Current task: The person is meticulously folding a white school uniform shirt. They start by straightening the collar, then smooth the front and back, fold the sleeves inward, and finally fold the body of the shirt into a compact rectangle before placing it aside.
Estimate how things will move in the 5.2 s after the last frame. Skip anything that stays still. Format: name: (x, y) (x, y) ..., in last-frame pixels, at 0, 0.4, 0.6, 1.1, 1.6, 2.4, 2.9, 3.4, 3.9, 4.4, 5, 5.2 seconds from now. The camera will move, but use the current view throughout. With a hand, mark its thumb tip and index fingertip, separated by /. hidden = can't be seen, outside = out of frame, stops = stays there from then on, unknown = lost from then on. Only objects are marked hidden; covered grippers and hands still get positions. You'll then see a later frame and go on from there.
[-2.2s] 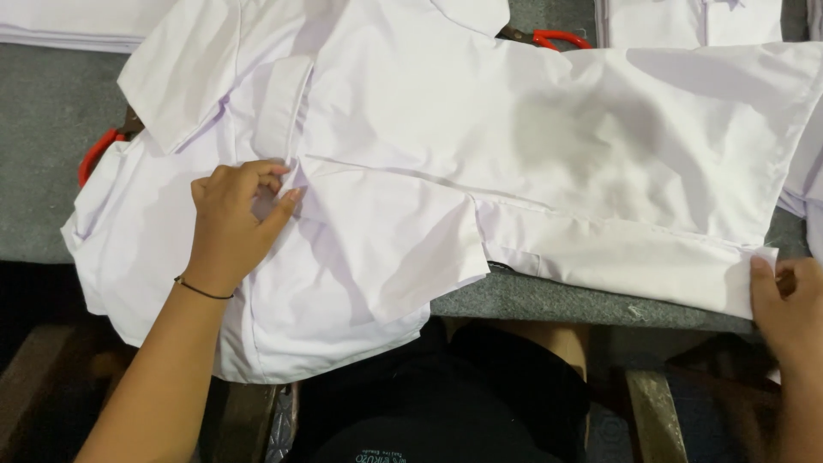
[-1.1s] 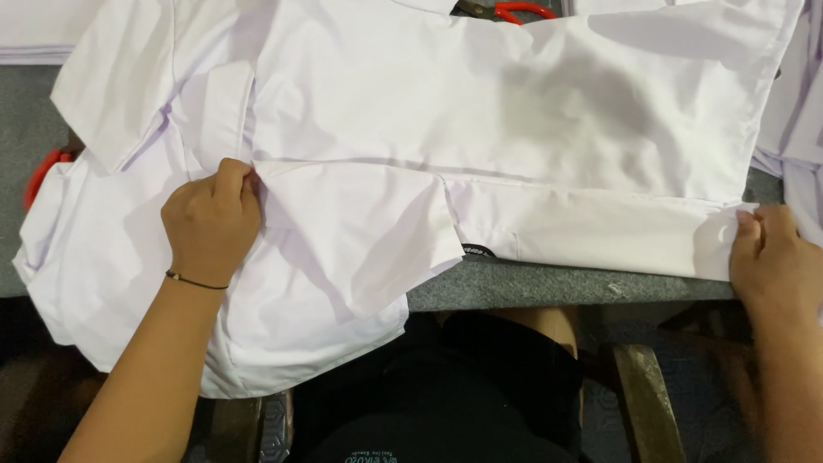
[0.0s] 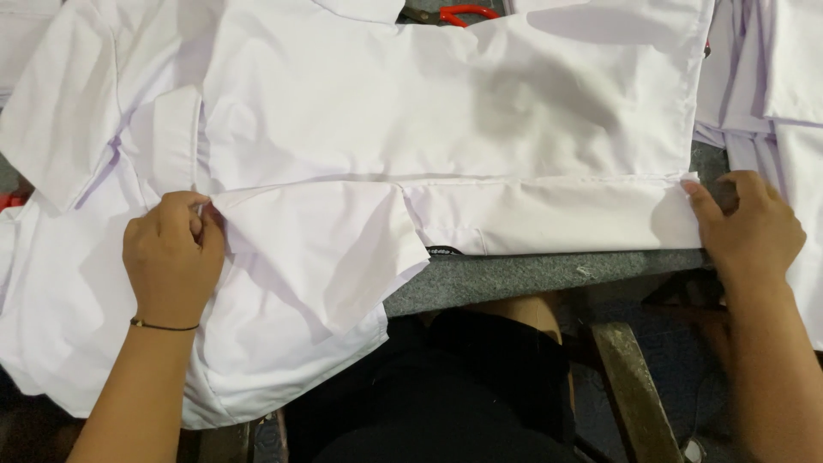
white school uniform shirt: (444, 148) (440, 147) (441, 143) (437, 146) (438, 148) (436, 144) (444, 134) (469, 141) (475, 143) (470, 141) stops
left hand: (198, 216)/(198, 204) (417, 250)/(437, 218) (424, 256)/(413, 198) (415, 263)/(400, 192) (259, 253)/(265, 216) (205, 225)/(195, 179) (278, 223)/(305, 206) (313, 220)/(311, 174) (300, 206)/(318, 179) (231, 77)/(315, 128) (280, 170)/(271, 142) (277, 165)/(248, 123)
right hand: (692, 183)/(723, 187) (442, 266)/(437, 214) (430, 263)/(431, 207) (636, 208)/(657, 163) (536, 239)/(529, 205) (412, 107)/(412, 117) (357, 89)/(381, 107) (366, 85)/(384, 89) (375, 81)/(380, 77) (332, 182)/(328, 178) (376, 192)/(381, 172) (386, 208)/(383, 171)

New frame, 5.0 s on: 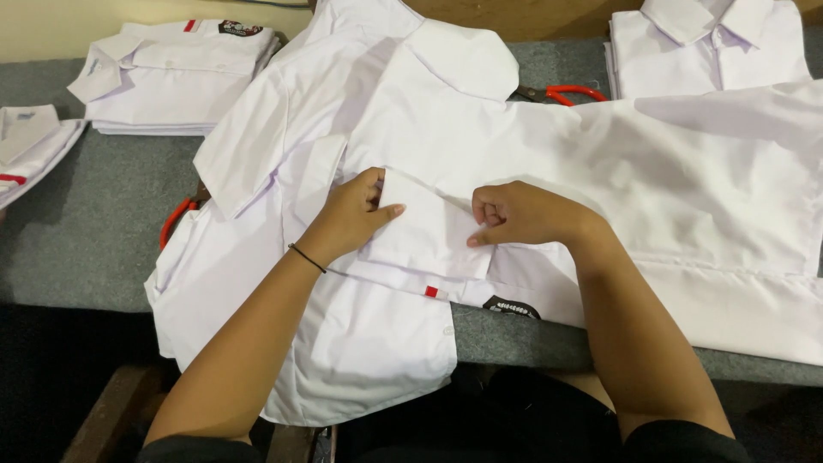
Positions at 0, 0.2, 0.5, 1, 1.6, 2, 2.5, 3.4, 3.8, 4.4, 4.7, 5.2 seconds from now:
white school uniform shirt: (566, 208) (568, 209) (568, 208) (562, 200) (558, 206) (548, 206) (544, 226) (545, 273) (543, 267) (547, 284) stops
left hand: (396, 211)/(391, 187) (395, 208)/(380, 171) (446, 235)/(458, 201) (412, 213)/(412, 175) (433, 220)/(433, 187) (337, 282)/(364, 259) (308, 276)/(340, 273) (364, 191)/(366, 156) (387, 133)/(372, 129) (356, 187)/(322, 218) (358, 197)/(336, 227) (337, 177)/(342, 196)
right hand: (475, 243)/(480, 225) (481, 257)/(482, 224) (477, 262)/(477, 222) (499, 255)/(484, 226) (493, 232)/(498, 235) (643, 348)/(640, 314) (814, 361)/(787, 348) outside (784, 146)/(805, 127) outside (786, 276)/(813, 269) outside/(822, 249)

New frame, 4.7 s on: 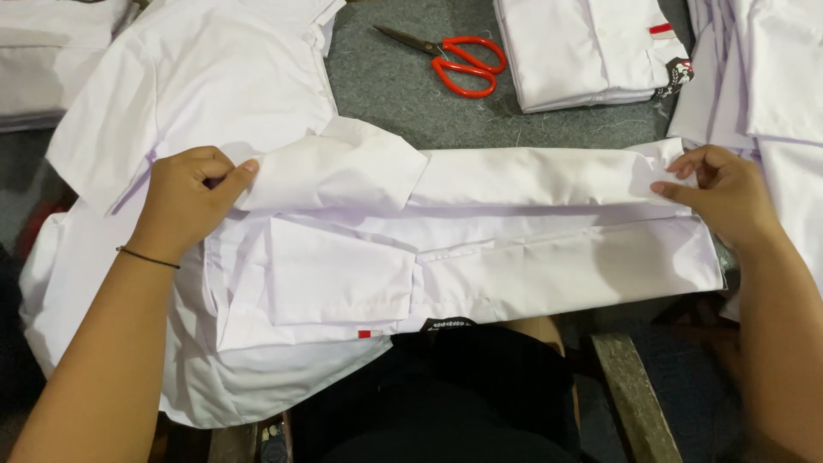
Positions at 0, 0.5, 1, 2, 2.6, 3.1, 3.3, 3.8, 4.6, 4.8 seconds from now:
left hand: (251, 165)/(232, 202) (216, 142)/(229, 165) (246, 165)/(253, 154) (321, 210)/(356, 195) (376, 232)/(383, 198) (374, 230)/(382, 199) (374, 231)/(379, 199) (331, 223)/(353, 203) (220, 213)/(209, 167) (218, 196)/(206, 148)
right hand: (657, 187)/(675, 177) (684, 130)/(682, 159) (656, 134)/(656, 138) (637, 193)/(639, 189) (744, 200)/(759, 157) (661, 166)/(665, 166) (714, 162)/(716, 165) (667, 176)/(687, 212) (677, 177)/(680, 196) (679, 177)/(681, 192)

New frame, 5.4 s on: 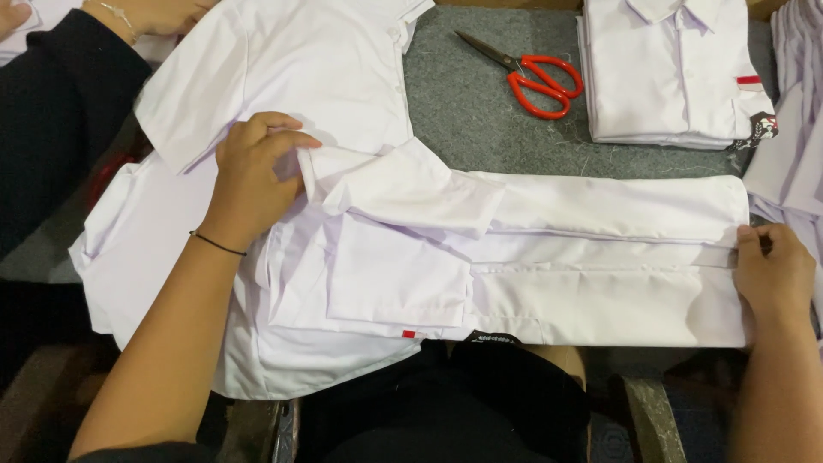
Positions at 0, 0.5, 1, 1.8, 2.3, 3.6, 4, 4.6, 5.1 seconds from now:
left hand: (291, 179)/(319, 157) (346, 194)/(364, 181) (292, 190)/(313, 150) (301, 147)/(307, 144) (303, 159)/(308, 152) (291, 200)/(320, 201) (285, 206)/(310, 204) (308, 231)/(352, 210) (353, 237)/(349, 189)
right hand: (749, 229)/(748, 245) (747, 231)/(746, 247) (741, 229)/(744, 246) (752, 197)/(741, 216) (735, 180)/(738, 200) (732, 195)/(740, 212) (732, 195)/(743, 212) (672, 205)/(688, 180) (470, 228)/(486, 186)

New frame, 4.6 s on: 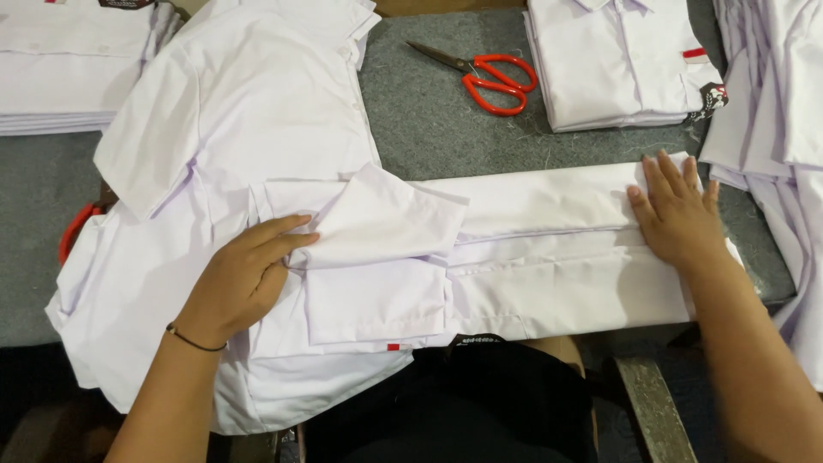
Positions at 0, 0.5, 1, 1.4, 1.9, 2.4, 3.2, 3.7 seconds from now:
white school uniform shirt: (478, 255) (461, 260) (450, 257) (456, 261) (471, 258) (471, 255) stops
left hand: (273, 265)/(315, 238) (320, 264)/(310, 217) (312, 311)/(333, 283) (299, 307)/(339, 285) (317, 301)/(355, 278) (310, 304)/(359, 277) (323, 320)/(364, 290) (323, 269)/(331, 312)
right hand: (631, 189)/(645, 162) (436, 239)/(448, 195) (454, 308)/(437, 313) (448, 322)/(420, 314) (374, 318)/(369, 256) (426, 310)/(429, 251) (477, 284)/(440, 268) (445, 295)/(427, 276)

